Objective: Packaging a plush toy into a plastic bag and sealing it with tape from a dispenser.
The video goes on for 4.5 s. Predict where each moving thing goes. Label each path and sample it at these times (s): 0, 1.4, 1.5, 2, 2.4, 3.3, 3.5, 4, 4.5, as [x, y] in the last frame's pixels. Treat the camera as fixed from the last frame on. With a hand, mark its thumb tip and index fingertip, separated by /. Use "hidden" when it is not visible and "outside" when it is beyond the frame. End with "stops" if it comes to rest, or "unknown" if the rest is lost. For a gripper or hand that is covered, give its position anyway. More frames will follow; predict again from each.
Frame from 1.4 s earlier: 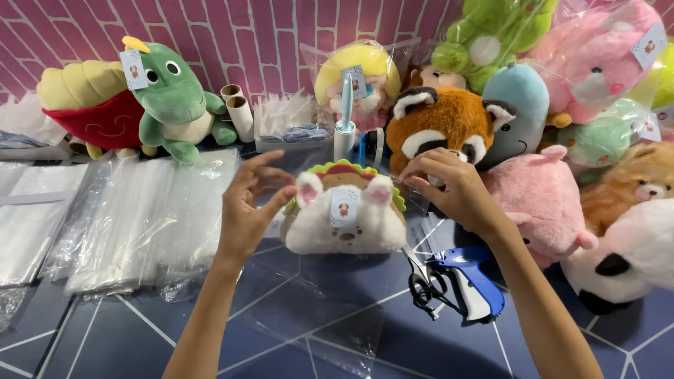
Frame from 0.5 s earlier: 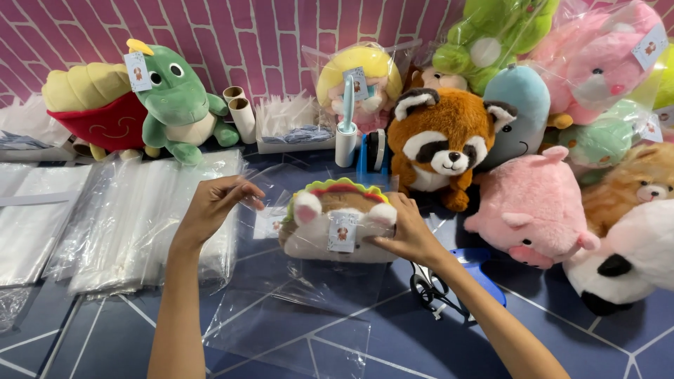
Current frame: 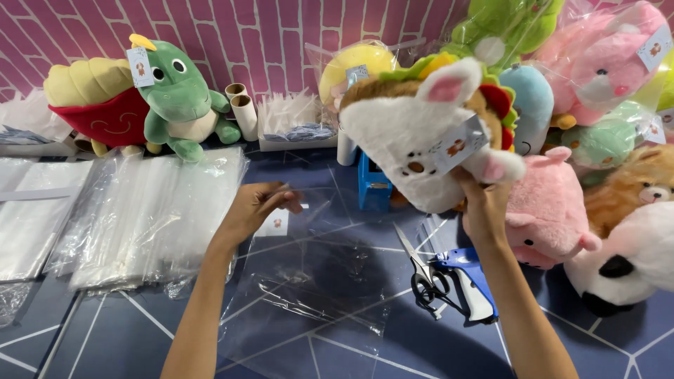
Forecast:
white bear-faced sandwich plush toy: [423, 132] [380, 131] [376, 132] [375, 147] [368, 160] [339, 200] [344, 201] [352, 195] [363, 206]
clear plastic bag: [311, 286] [317, 284] [318, 284] [324, 281] [338, 287] [343, 294] [349, 296] [360, 297] [364, 299]
left hand: [298, 195]/[299, 203] [312, 189]/[308, 198] [310, 188]/[308, 197] [308, 188]/[311, 187] [322, 200]/[318, 175] [317, 223]/[305, 175] [318, 221]/[305, 180] [327, 223]/[306, 188] [321, 237]/[314, 200]
right hand: [450, 158]/[467, 140] [417, 156]/[426, 137] [416, 158]/[422, 141] [415, 171]/[417, 152] [407, 180]/[413, 163] [367, 221]/[371, 174] [372, 221]/[374, 176] [332, 221]/[326, 177] [330, 211]/[319, 195]

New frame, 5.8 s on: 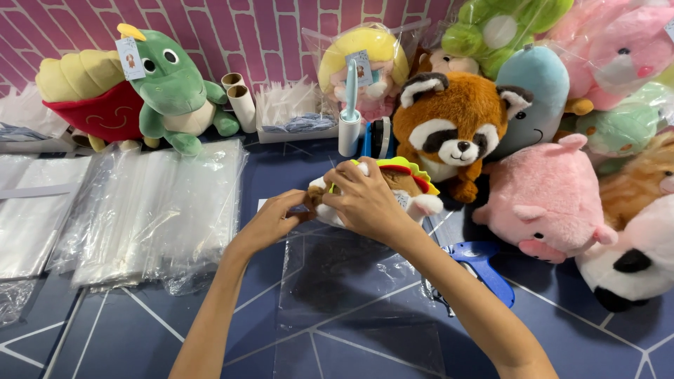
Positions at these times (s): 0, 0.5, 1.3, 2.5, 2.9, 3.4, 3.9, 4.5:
white bear-faced sandwich plush toy: [374, 198] [373, 200] [376, 201] [372, 201] [373, 200] [370, 202] [368, 199] [345, 195]
clear plastic bag: [358, 300] [360, 301] [369, 302] [357, 303] [356, 300] [360, 297] [357, 295] [335, 292]
left hand: [312, 216]/[320, 202] [314, 225]/[304, 221] [315, 216]/[314, 211] [308, 210]/[310, 191] [327, 230]/[323, 194] [324, 226]/[318, 188] [339, 223]/[322, 192] [336, 230]/[297, 181]
right hand: [335, 202]/[325, 200] [323, 212]/[315, 211] [327, 218]/[320, 211] [320, 212]/[318, 204] [305, 205]/[291, 183] [421, 217]/[430, 186] [395, 216]/[412, 188] [377, 202]/[393, 194]

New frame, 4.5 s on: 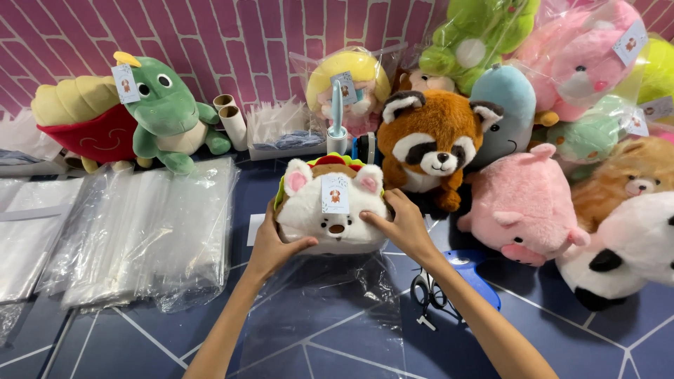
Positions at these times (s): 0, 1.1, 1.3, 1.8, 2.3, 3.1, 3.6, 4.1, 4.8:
clear plastic bag: [324, 302] [323, 302] [325, 302] [324, 298] [336, 298] [348, 291] [358, 289] [328, 285] [331, 293]
left hand: [323, 241]/[285, 195] [308, 228]/[286, 208] [308, 226]/[289, 212] [299, 220]/[281, 210] [303, 224]/[282, 196] [310, 238]/[283, 195] [325, 254]/[301, 230] [309, 218]/[289, 214] [314, 232]/[314, 238]
right hand: [362, 213]/[377, 205] [363, 229]/[378, 225] [360, 226]/[378, 225] [370, 213]/[369, 211] [375, 205]/[377, 207] [375, 202]/[373, 188] [370, 210]/[367, 198] [376, 202]/[370, 193] [345, 228]/[341, 203]

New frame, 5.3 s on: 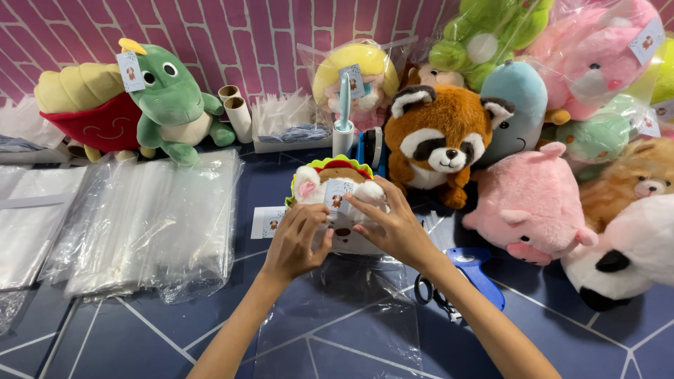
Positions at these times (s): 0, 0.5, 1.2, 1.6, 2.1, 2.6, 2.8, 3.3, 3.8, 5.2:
clear plastic bag: [337, 290] [341, 291] [331, 286] [330, 283] [329, 278] [328, 272] [328, 272] [328, 271] [329, 271] [336, 262]
left hand: [331, 226]/[327, 224] [331, 217]/[325, 218] [327, 204]/[322, 189] [301, 200]/[278, 172] [310, 197]/[298, 200] [323, 206]/[300, 198] [324, 207]/[303, 182] [332, 210]/[308, 177] [324, 207]/[305, 202] [315, 191]/[287, 165]
right hand: [352, 225]/[348, 200] [364, 219]/[364, 209] [369, 205]/[371, 203] [373, 204]/[373, 203] [374, 202]/[374, 202] [370, 210]/[359, 194] [357, 221]/[345, 200] [353, 227]/[344, 200] [368, 210]/[375, 178] [373, 214]/[378, 218]

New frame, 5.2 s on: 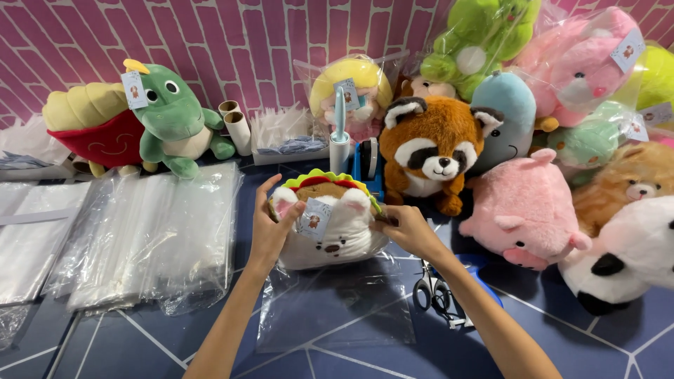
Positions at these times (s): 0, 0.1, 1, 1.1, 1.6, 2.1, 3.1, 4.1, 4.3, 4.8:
white bear-faced sandwich plush toy: [327, 221] [329, 222] [323, 223] [325, 224] [323, 222] [322, 220] [329, 229] [334, 236] stops
clear plastic bag: [333, 270] [334, 269] [324, 263] [325, 262] [325, 256] [327, 253] [338, 260] [340, 256] [338, 255] [334, 250]
left hand: [310, 200]/[284, 176] [310, 202]/[283, 177] [311, 205]/[274, 171] [307, 204]/[272, 172] [302, 208]/[269, 164] [305, 243]/[287, 207] [313, 238]/[297, 216] [311, 229]/[306, 218] [315, 219]/[309, 213] [311, 206]/[301, 216]
right hand: [369, 222]/[374, 226] [368, 224]/[372, 226] [362, 217]/[364, 181] [362, 212]/[357, 198] [367, 202]/[368, 196] [371, 226]/[376, 191] [364, 220]/[367, 208] [362, 216]/[363, 212] [359, 209]/[362, 207] [363, 191]/[363, 184]

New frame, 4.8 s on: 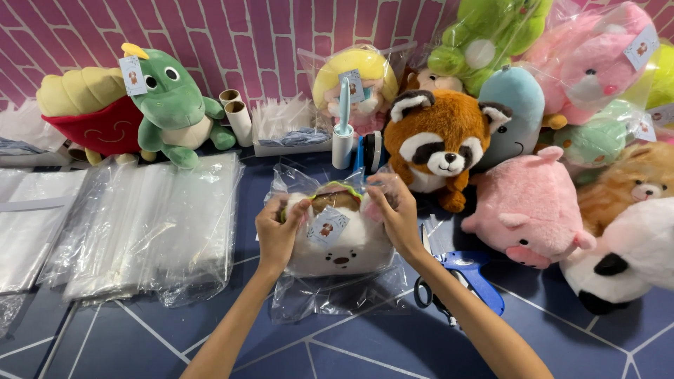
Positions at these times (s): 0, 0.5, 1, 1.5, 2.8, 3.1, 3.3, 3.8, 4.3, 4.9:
clear plastic bag: [337, 244] [340, 242] [345, 233] [343, 221] [342, 216] [350, 212] [348, 211] stops
left hand: [314, 200]/[304, 210] [274, 223]/[275, 177] [320, 230]/[312, 218] [316, 214]/[314, 200] [319, 229]/[307, 211] [315, 226]/[312, 211] [313, 226]/[312, 205] [322, 222]/[302, 192] [328, 218]/[309, 198] [323, 216]/[302, 201]
right hand: [368, 185]/[368, 178] [373, 225]/[378, 195] [377, 223]/[378, 199] [373, 203]/[374, 195] [375, 211]/[370, 209] [376, 206]/[378, 207] [373, 207]/[377, 202] [392, 221]/[375, 213] [392, 209]/[382, 232] [405, 213]/[373, 217]

